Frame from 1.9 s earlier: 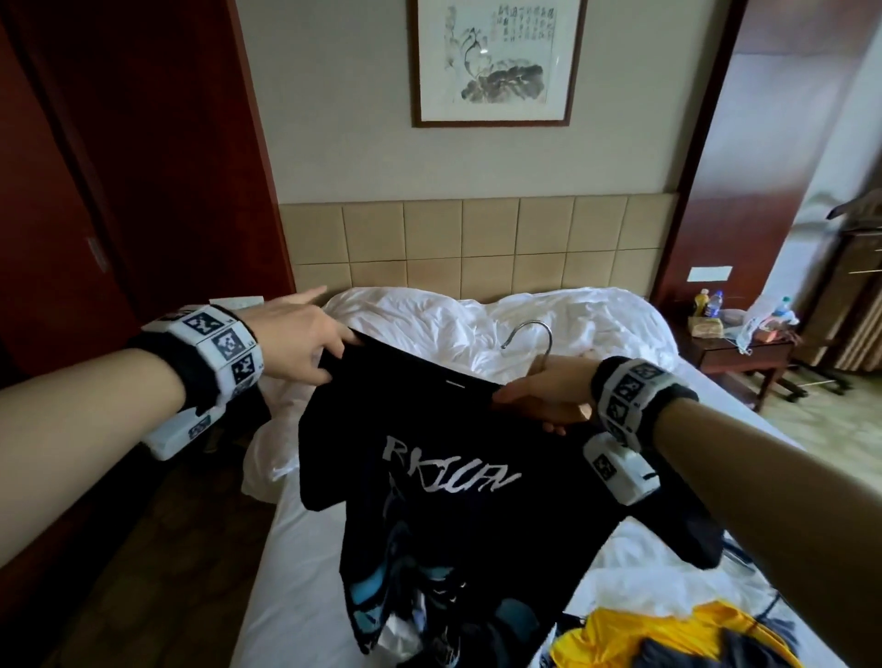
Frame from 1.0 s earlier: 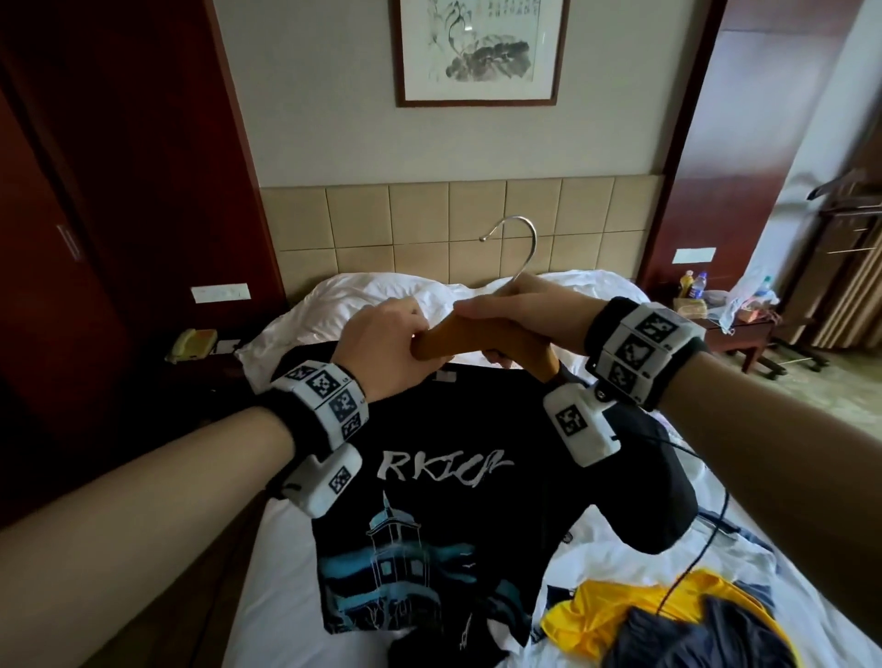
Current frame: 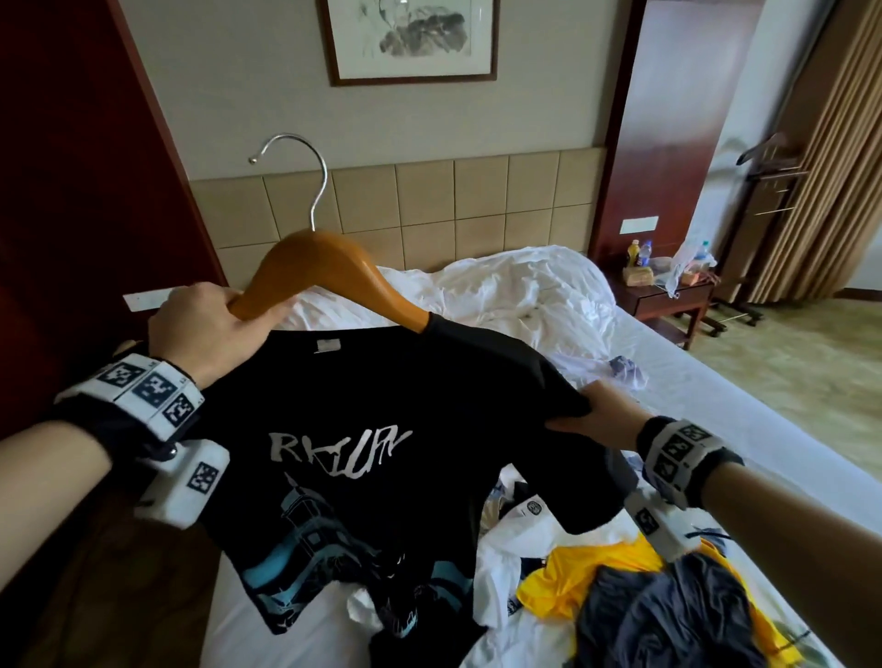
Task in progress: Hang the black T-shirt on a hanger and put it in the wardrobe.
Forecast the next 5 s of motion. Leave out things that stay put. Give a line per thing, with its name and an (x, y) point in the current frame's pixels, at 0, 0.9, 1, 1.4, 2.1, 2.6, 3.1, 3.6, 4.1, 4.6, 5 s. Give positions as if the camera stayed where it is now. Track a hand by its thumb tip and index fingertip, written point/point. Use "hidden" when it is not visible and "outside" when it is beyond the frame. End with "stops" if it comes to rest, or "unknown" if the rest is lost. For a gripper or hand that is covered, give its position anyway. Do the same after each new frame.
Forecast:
black printed T-shirt: (379, 461) (376, 482) (381, 495) (412, 482) (426, 480) (347, 533) outside hidden hidden hidden hidden
wooden hanger: (317, 264) (358, 294) (352, 302) (382, 281) (390, 293) (265, 355) outside hidden hidden hidden hidden
left hand: (296, 299)/(247, 342) (330, 326)/(300, 340) (327, 351)/(299, 351) (227, 444)/(221, 389) (178, 517)/(177, 472) (241, 411)/(218, 428) outside unknown
right hand: (549, 422)/(586, 422) (371, 335)/(386, 306) (374, 340)/(384, 315) (411, 317)/(417, 297) (421, 328)/(427, 307) (309, 392)/(316, 365) (210, 527)/(190, 501) unknown

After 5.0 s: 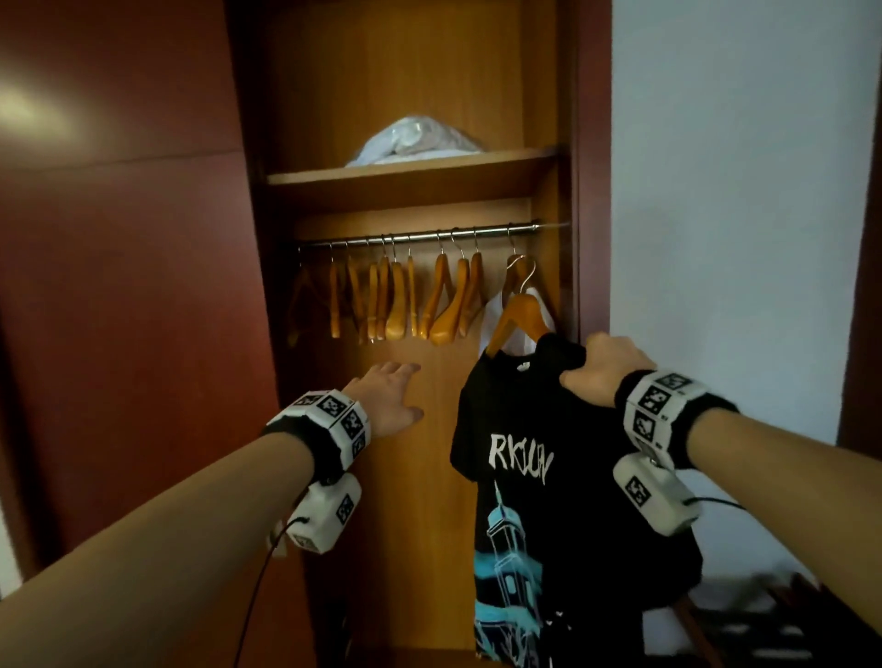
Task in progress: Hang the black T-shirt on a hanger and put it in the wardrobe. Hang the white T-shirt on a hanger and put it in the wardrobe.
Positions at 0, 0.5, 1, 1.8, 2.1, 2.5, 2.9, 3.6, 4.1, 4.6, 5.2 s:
black printed T-shirt: (558, 503) (514, 392) (497, 384) (500, 402) (500, 402) (500, 402) (500, 402) hidden hidden hidden hidden
wooden hanger: (521, 314) (487, 265) (476, 264) (473, 267) (473, 267) (473, 267) (473, 267) hidden hidden hidden hidden
slim wooden hanger with crossbar: (474, 284) (474, 284) (474, 284) (477, 275) (479, 276) (483, 262) (490, 277) outside hidden hidden hidden
left hand: (424, 408)/(417, 357) (436, 334)/(433, 299) (453, 319)/(454, 295) (460, 325)/(461, 314) (466, 328)/(466, 321) (464, 329)/(464, 324) (474, 309)/(461, 285) outside unknown
right hand: (562, 374)/(582, 368) (506, 304)/(521, 301) (489, 301)/(500, 299) (471, 314)/(482, 310) (476, 313)/(488, 310) (483, 304)/(495, 304) (515, 338)/(528, 335) unknown

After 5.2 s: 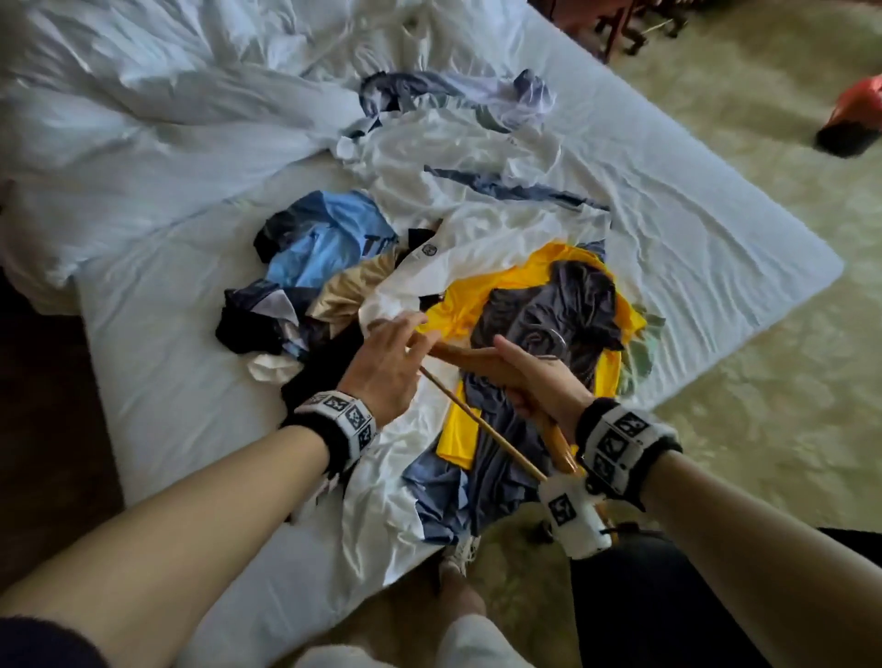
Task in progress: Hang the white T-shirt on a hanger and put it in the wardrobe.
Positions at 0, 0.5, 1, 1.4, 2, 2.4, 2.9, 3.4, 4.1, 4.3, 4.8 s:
slim wooden hanger with crossbar: (499, 366) (464, 381) (453, 387) (410, 363) (418, 381) (398, 377) (392, 365) (450, 350) (450, 366) (461, 362) (458, 374)
white T-shirt: (393, 475) (402, 429) (395, 432) (370, 409) (376, 414) (359, 392) (348, 405) (362, 392) (382, 397) (350, 405) (356, 428)
left hand: (412, 382)/(431, 335) (403, 480)/(385, 465) (366, 418)/(368, 427) (327, 355)/(330, 353) (369, 469)/(363, 478) (316, 396)/(328, 395) (252, 432)/(261, 432) (411, 379)/(412, 361) (356, 415)/(351, 408) (414, 375)/(408, 347) (303, 450)/(299, 452)
right hand: (496, 334)/(490, 370) (461, 376)/(462, 394) (438, 397)/(448, 398) (400, 374)/(404, 365) (409, 392)/(417, 384) (382, 393)/(397, 377) (393, 377)/(390, 365) (441, 361)/(442, 356) (444, 376)/(443, 369) (450, 371)/(448, 364) (450, 386)/(449, 380)

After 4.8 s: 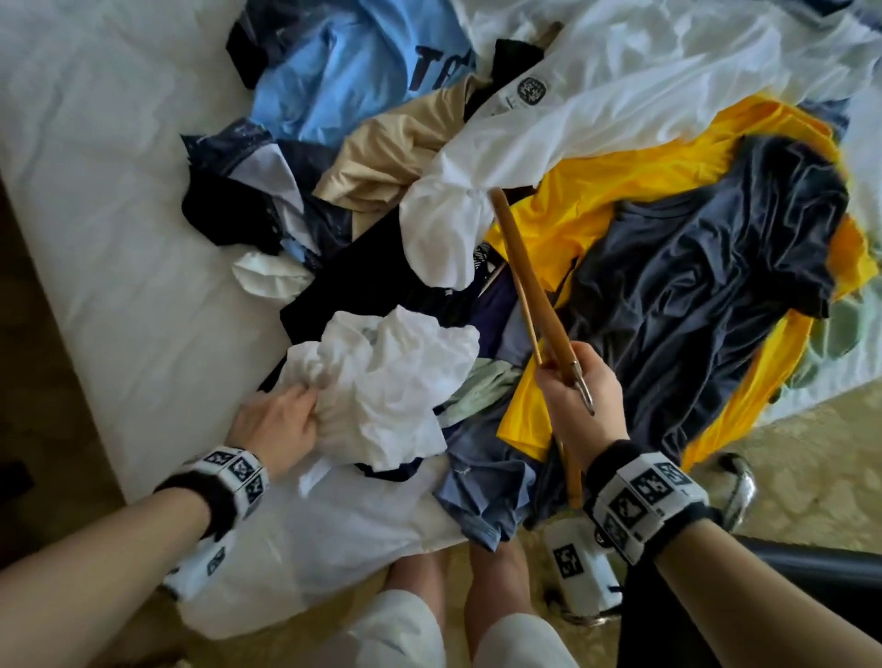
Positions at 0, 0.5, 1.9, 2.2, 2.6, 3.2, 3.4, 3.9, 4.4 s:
slim wooden hanger with crossbar: (561, 351) (514, 359) hidden hidden hidden hidden hidden hidden hidden
white T-shirt: (386, 383) (414, 380) hidden hidden hidden hidden hidden hidden hidden
left hand: (310, 421)/(306, 420) (380, 356)/(377, 351) unknown
right hand: (543, 368)/(544, 358) (499, 376)/(502, 361) unknown

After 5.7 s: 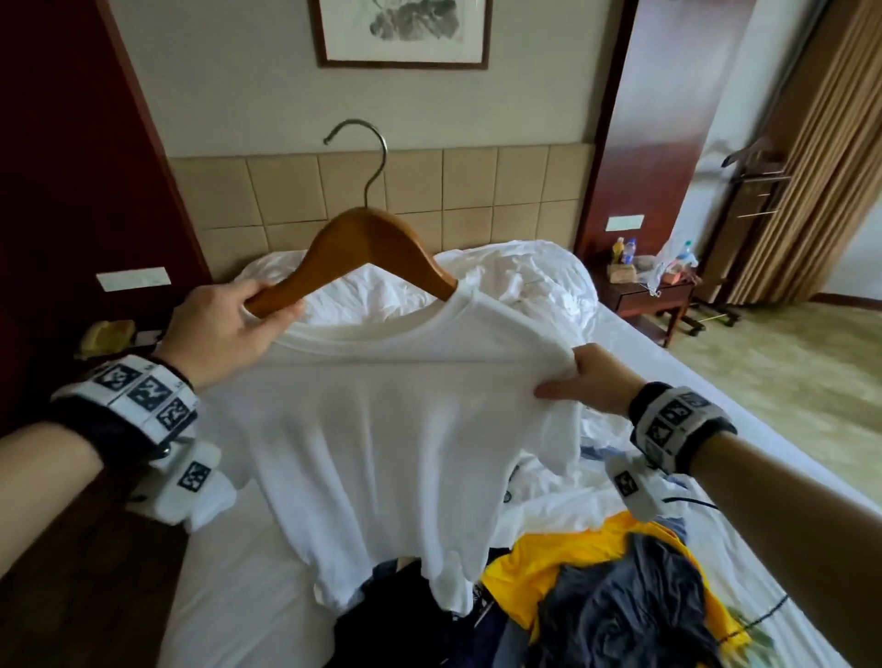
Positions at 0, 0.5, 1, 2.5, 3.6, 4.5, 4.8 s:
slim wooden hanger with crossbar: (365, 241) (338, 213) (319, 197) (409, 260) (319, 313) hidden hidden
white T-shirt: (393, 434) (379, 423) (365, 414) (431, 457) (381, 503) outside hidden
left hand: (302, 309)/(286, 309) (274, 288)/(254, 297) (262, 280)/(242, 292) (175, 487)/(176, 494) (284, 371)/(258, 389) unknown
right hand: (535, 395)/(546, 384) (576, 468)/(568, 467) (580, 456)/(571, 461) (406, 269)/(427, 277) (318, 334)/(352, 345) outside unknown

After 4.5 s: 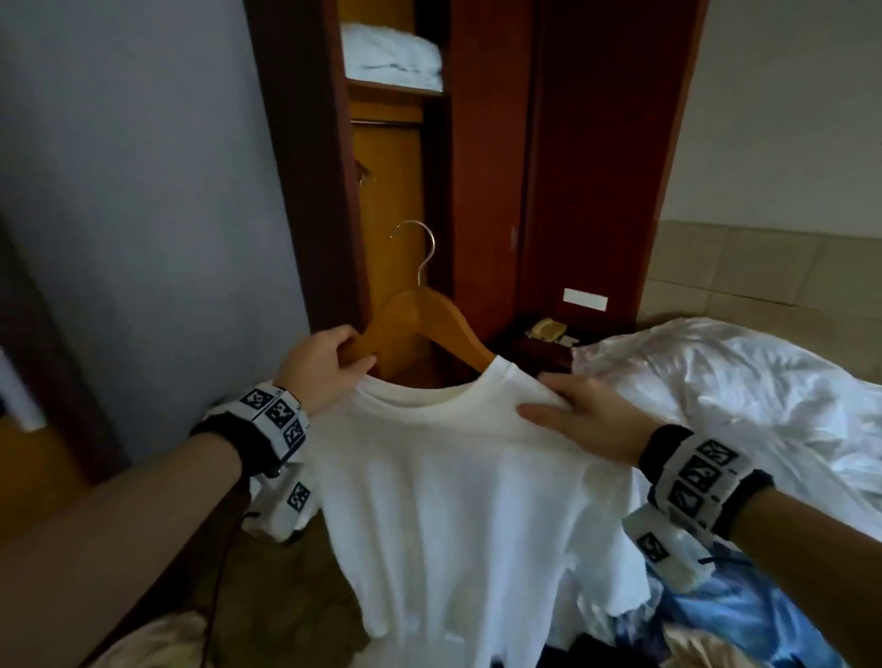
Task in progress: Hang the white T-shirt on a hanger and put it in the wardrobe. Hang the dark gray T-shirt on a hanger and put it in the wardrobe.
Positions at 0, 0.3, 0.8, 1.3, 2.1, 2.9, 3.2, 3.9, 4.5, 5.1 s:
slim wooden hanger with crossbar: (418, 315) (209, 331) outside outside outside outside outside outside outside hidden
white T-shirt: (462, 516) (284, 533) outside outside outside outside outside outside outside hidden
wide-shouldered wooden hanger: hidden hidden outside outside outside outside outside outside outside (48, 373)
left hand: (375, 359)/(367, 352) (184, 393)/(169, 345) outside outside outside outside outside outside outside (17, 377)/(65, 349)
right hand: (520, 404)/(526, 412) (310, 409)/(331, 417) outside outside outside outside outside outside outside (22, 439)/(44, 432)

